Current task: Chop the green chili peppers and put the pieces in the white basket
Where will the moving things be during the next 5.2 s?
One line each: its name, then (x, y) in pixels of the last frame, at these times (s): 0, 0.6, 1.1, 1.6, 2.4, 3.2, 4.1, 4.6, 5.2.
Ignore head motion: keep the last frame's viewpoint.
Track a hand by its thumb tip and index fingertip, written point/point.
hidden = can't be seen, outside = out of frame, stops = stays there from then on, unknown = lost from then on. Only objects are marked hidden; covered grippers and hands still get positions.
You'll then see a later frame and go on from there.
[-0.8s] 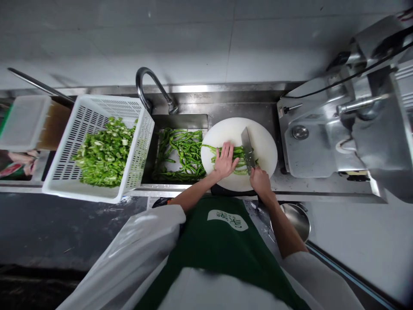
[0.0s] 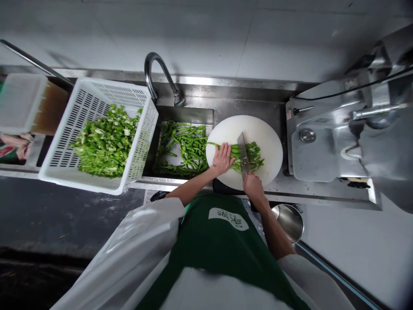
steel cleaver: (243, 155) (237, 149) (230, 147) (223, 146) (220, 148) (222, 148) (275, 156) (265, 159) (261, 165)
bunch of green chili peppers: (239, 157) (242, 156) (241, 156) (239, 155) (239, 156) (243, 154) (245, 156) (242, 156) (247, 153)
left hand: (234, 156)/(230, 144) (228, 157)/(226, 145) (222, 155)/(221, 145) (220, 159)/(218, 148) (217, 158)/(218, 155) (213, 157)/(215, 158) (238, 148)/(236, 138) (241, 184)/(243, 161) (256, 173)/(252, 154)
right hand: (246, 174)/(247, 176) (239, 170)/(240, 172) (234, 168)/(235, 169) (228, 167)/(229, 169) (227, 168)/(228, 170) (229, 165)/(231, 168) (275, 179)/(277, 180) (265, 179)/(264, 184) (252, 180)/(252, 188)

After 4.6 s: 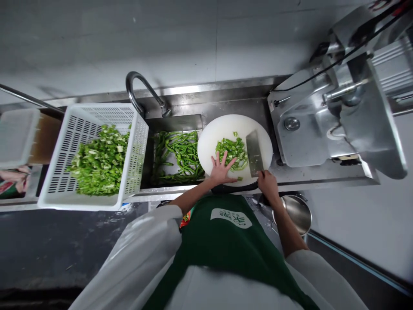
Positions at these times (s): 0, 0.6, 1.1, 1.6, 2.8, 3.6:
steel cleaver: (254, 153) (251, 159) (249, 172) (192, 154) (266, 165) (235, 140)
bunch of green chili peppers: (232, 153) (235, 150) (241, 149) (169, 140) hidden hidden
small handful of chopped chili pieces: hidden hidden hidden (230, 143) (230, 143) (234, 134)
left hand: (236, 181)/(234, 158) (249, 168)/(242, 151) (253, 165)/(253, 154) (191, 150)/(181, 136) (227, 170)/(220, 146) (241, 140)/(237, 132)
right hand: (258, 172)/(258, 177) (245, 176)/(248, 183) (241, 178)/(243, 184) (188, 172)/(195, 176) (264, 174)/(268, 181) (234, 153)/(236, 154)

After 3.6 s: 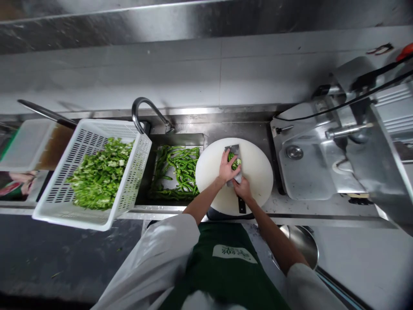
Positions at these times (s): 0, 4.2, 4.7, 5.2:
steel cleaver: (236, 164) (243, 178) stops
small green chili scrap: hidden (167, 168) (151, 193) hidden
left hand: (241, 165)/(238, 156) (170, 168)/(170, 168) (150, 196)/(152, 195) (166, 199)/(165, 196)
right hand: (234, 179)/(235, 180) (239, 198)/(247, 201) unknown

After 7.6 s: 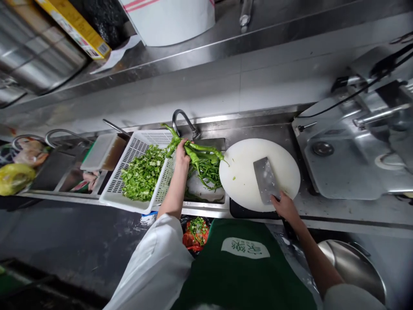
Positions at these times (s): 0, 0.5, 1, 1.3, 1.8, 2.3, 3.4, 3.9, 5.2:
steel cleaver: (266, 180) (299, 186) (299, 186) (299, 187) (301, 191) stops
long green chili pepper: (196, 162) (242, 163) (233, 177) (227, 183) (240, 185) (257, 174) (259, 177) stops
curved green chili pepper: hidden (264, 166) (262, 163) (264, 160) (264, 160) (264, 160) (257, 157) (270, 168) (270, 168)
hooked green chili pepper: hidden hidden (236, 163) (238, 162) (238, 162) (238, 162) (242, 160) (252, 166) (266, 148)
wavy green chili pepper: (205, 149) (267, 153) (254, 135) stops
left hand: (188, 137)/(187, 140) (237, 147)/(239, 152) (239, 173)/(231, 168) (228, 180)/(228, 178) (243, 182)/(230, 180) (239, 172)/(240, 169) (255, 145)/(254, 145) (233, 159)/(238, 155) (265, 155)/(264, 148)
right hand: (272, 195)/(273, 198) (299, 202)/(302, 204) unknown

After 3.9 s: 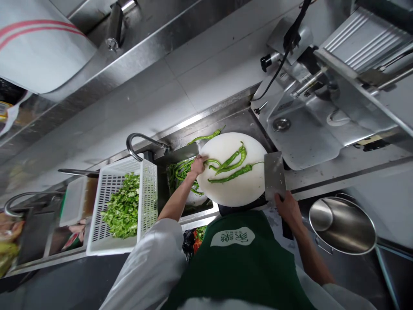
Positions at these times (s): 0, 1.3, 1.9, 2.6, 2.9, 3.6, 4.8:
steel cleaver: (274, 176) (274, 175) (274, 176) (272, 175) (263, 174) (268, 174) (262, 177)
curved green chili pepper: (238, 162) (238, 162) (238, 162) (246, 167) (239, 168) (238, 170) (221, 164)
hooked green chili pepper: (226, 163) (226, 146) (231, 157) stops
left hand: (205, 164)/(209, 158) (224, 156)/(222, 148) (229, 167)/(228, 171) (248, 180)/(241, 166) (241, 180)/(237, 169) (240, 182)/(242, 177) (247, 178)/(249, 176)
right hand: (276, 195)/(279, 196) (277, 194)/(280, 197) (276, 195)/(280, 196) (277, 195)/(279, 195) (276, 198)/(278, 198) (280, 196)/(282, 195) (280, 204)/(282, 205)

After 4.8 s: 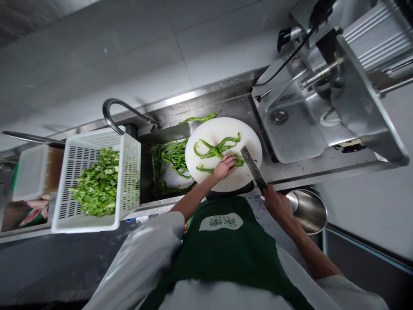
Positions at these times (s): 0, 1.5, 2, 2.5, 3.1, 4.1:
steel cleaver: (252, 166) (244, 163) (244, 160) stops
curved green chili pepper: (214, 149) (214, 149) (223, 157) stops
hooked green chili pepper: (223, 143) (223, 143) (226, 140) (226, 140) (226, 140) (213, 143)
left hand: (237, 166)/(239, 164) (238, 166)/(241, 165) (224, 150)/(225, 151) (226, 150)/(227, 152) (224, 145)/(225, 143) (211, 141)/(210, 143)
right hand: (265, 192)/(266, 192) (256, 182)/(257, 182) (257, 182)/(257, 182) (256, 180)/(255, 181) (256, 177)/(257, 176) (255, 177)/(256, 177)

